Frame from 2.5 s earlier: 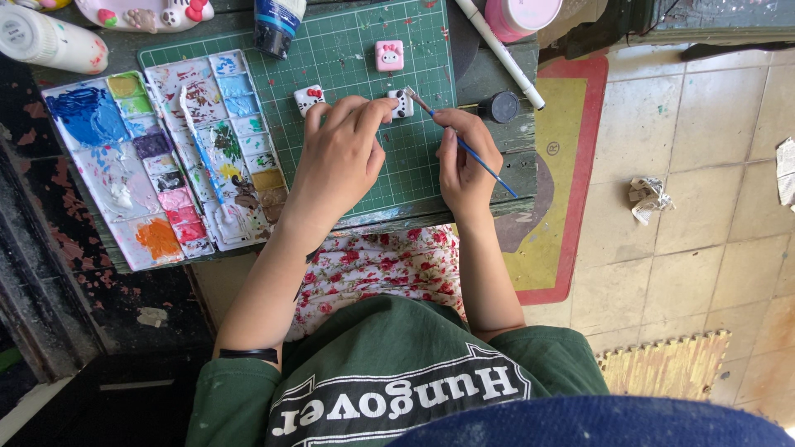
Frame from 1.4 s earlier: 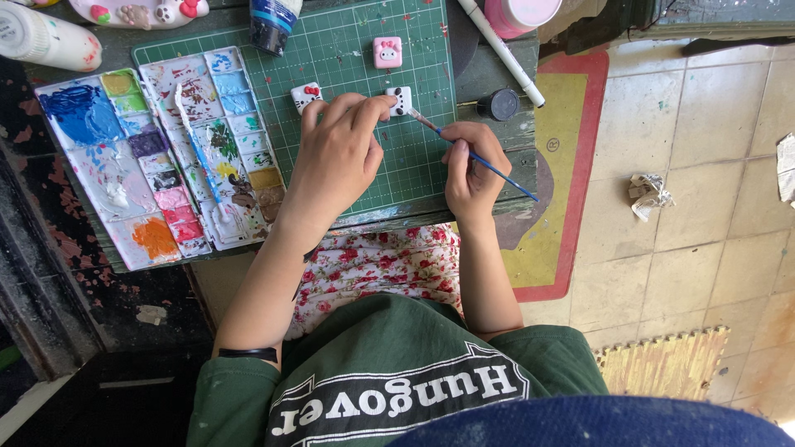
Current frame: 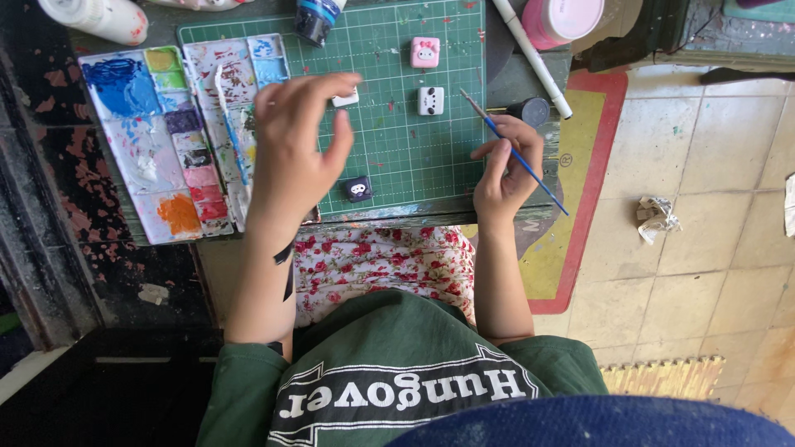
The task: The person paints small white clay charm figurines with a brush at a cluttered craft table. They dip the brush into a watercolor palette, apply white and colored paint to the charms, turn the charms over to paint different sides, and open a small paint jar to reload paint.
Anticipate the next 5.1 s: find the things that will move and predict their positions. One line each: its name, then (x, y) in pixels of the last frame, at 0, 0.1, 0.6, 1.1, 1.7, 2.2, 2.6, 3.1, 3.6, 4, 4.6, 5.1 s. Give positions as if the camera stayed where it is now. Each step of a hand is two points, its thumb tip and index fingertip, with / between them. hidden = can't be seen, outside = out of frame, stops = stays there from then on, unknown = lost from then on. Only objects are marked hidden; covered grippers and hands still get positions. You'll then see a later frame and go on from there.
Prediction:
blue-handled paintbrush: (514, 151) (517, 152) (524, 153) (527, 154) (465, 247) (440, 271) (447, 263) (442, 255) (436, 263) (431, 252) (422, 264) (429, 267)
white Hello Kitty charm with red bow: (345, 96) (345, 96) (340, 94) (349, 116) (340, 213) (333, 222) (335, 224) (333, 220) (329, 215) (333, 215) (329, 212) (326, 209)
left hand: (343, 115)/(349, 91) (297, 121)/(292, 101) (326, 118)/(335, 74) (328, 122)/(350, 93) (344, 230)/(323, 190) (338, 243)/(312, 207) (337, 244)/(311, 204) (338, 245)/(311, 205) (339, 242)/(309, 199) (343, 240)/(314, 200) (342, 240)/(311, 199) (339, 235)/(307, 196)
right hand: (505, 138)/(504, 128) (508, 139)/(507, 130) (520, 140)/(510, 134) (524, 143)/(513, 136) (448, 235)/(451, 226) (415, 252)/(413, 248) (426, 249)/(421, 246) (426, 242)/(419, 235) (413, 242)/(408, 240) (409, 235)/(410, 233) (394, 240)/(394, 251) (403, 243)/(404, 252)

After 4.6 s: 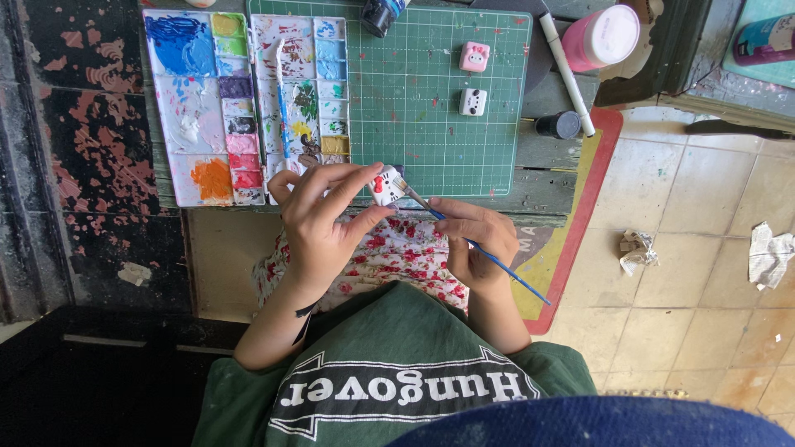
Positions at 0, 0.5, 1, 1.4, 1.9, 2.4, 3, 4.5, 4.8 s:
blue-handled paintbrush: (472, 242) (477, 247) (480, 241) (507, 227) (505, 219) (486, 214) (450, 268) (202, 103) (207, 106)
white Hello Kitty charm with red bow: (386, 185) (384, 181) (384, 182) (378, 186) (376, 192) (390, 205) (372, 187) (84, 225) (98, 222)
left hand: (396, 213)/(377, 167) (394, 208)/(374, 164) (394, 208)/(375, 164) (383, 214)/(368, 165) (363, 211)/(389, 181) (362, 214)/(399, 201) (357, 207)/(382, 177) (50, 255)/(107, 211) (65, 248)/(122, 208)
right hand: (446, 218)/(447, 227) (452, 223)/(454, 231) (455, 220)/(457, 225) (488, 220)/(487, 214) (487, 213)/(493, 207) (468, 207)/(472, 202) (430, 238)/(435, 242) (185, 112)/(193, 106) (193, 111)/(199, 104)

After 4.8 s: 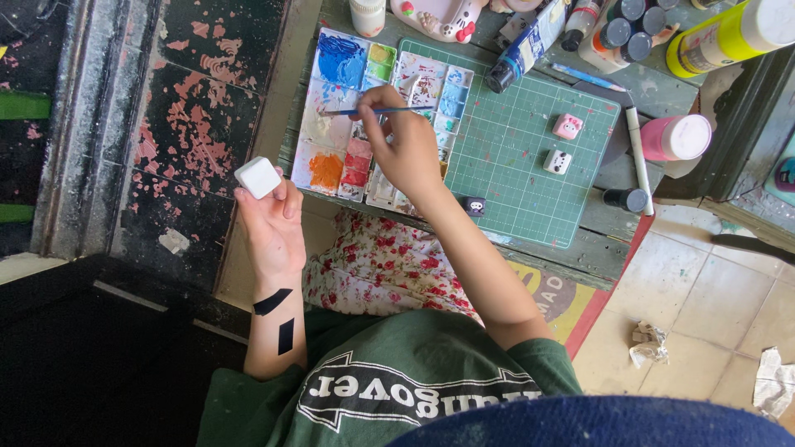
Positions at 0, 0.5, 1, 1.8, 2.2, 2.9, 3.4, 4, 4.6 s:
blue-handled paintbrush: (375, 110) (463, 186) (517, 201) (520, 241) (513, 251) (526, 245) (527, 256) (532, 220) (548, 253)
white Hello Kitty charm with red bow: (258, 178) (377, 177) (414, 186) (423, 188) (421, 184) (425, 189) (422, 187) (429, 191) (447, 204)
left hand: (233, 191)/(275, 173) (351, 180)/(382, 181) (393, 189)/(422, 188) (406, 196)/(428, 196) (406, 198)/(430, 203) (404, 197)/(427, 211) (402, 196)/(433, 197) (417, 202)/(437, 190) (445, 216)/(447, 189)
right hand: (365, 111)/(368, 107) (473, 179)/(468, 178) (517, 197)/(513, 193) (514, 227)/(509, 224) (514, 240)/(504, 237) (524, 235)/(508, 236) (525, 241)/(515, 238) (545, 215)/(528, 212) (558, 255)/(549, 241)

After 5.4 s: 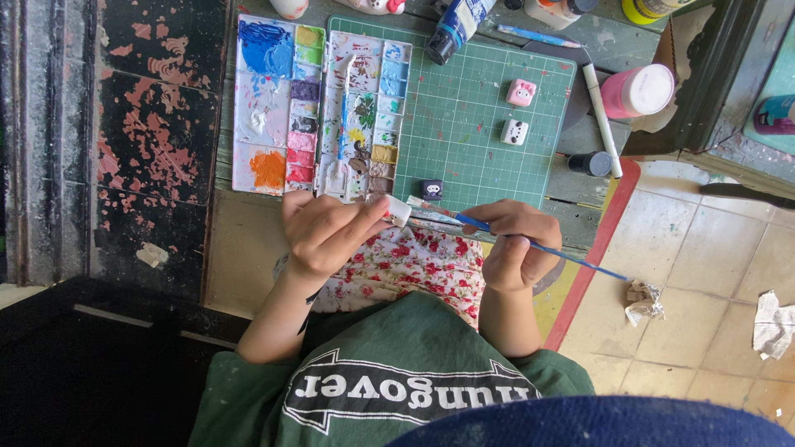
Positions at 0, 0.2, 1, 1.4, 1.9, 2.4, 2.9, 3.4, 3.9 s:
blue-handled paintbrush: (512, 241) (518, 233) (517, 248) (527, 250) (537, 239) (529, 231) (531, 224) (541, 217) (522, 231)
white Hello Kitty charm with red bow: (395, 211) (402, 218) (404, 221) (405, 218) (408, 211) stops
left hand: (391, 223)/(384, 202) (391, 224)/(390, 209) (395, 228)/(394, 209) (395, 230)/(394, 208) (403, 224)/(397, 195) (406, 223)/(402, 199) stops
right hand: (518, 235)/(506, 221) (517, 228)/(501, 218) (507, 239)/(491, 233) (520, 241)/(502, 236) (530, 235)/(516, 228) (519, 224)/(506, 219) (523, 219)/(510, 215) (531, 212)/(515, 211) (504, 216)/(496, 221)

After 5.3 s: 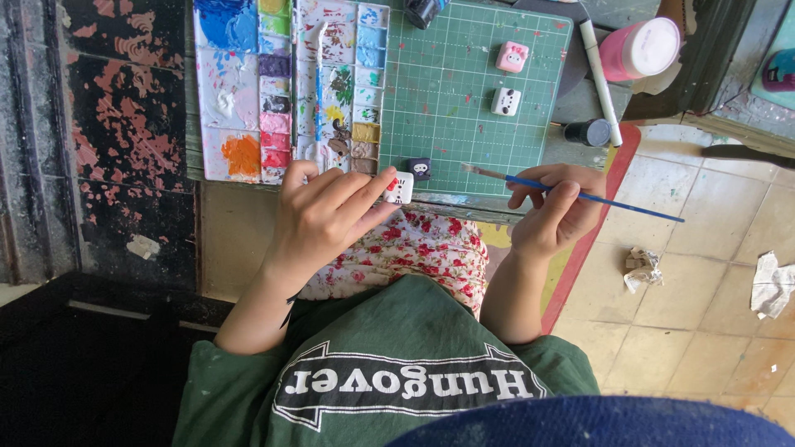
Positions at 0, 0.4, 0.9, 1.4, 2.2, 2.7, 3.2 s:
blue-handled paintbrush: (575, 194) (525, 224) (510, 236) (527, 216) (552, 196) (550, 182) (547, 163)
white Hello Kitty charm with red bow: (397, 187) (406, 184) (407, 187) (400, 183) (461, 126) (460, 120) (460, 120)
left hand: (395, 205)/(392, 172) (399, 202)/(409, 181) (381, 195)/(425, 196) (379, 190)/(409, 201) (452, 110)/(474, 106) (376, 165)/(363, 138) (398, 166)/(393, 148)
right hand: (572, 185)/(553, 180) (526, 220)/(530, 216) (502, 230)/(508, 220) (527, 205)/(529, 204) (545, 183)/(545, 185) (540, 169)/(543, 168) (539, 151)/(537, 152)

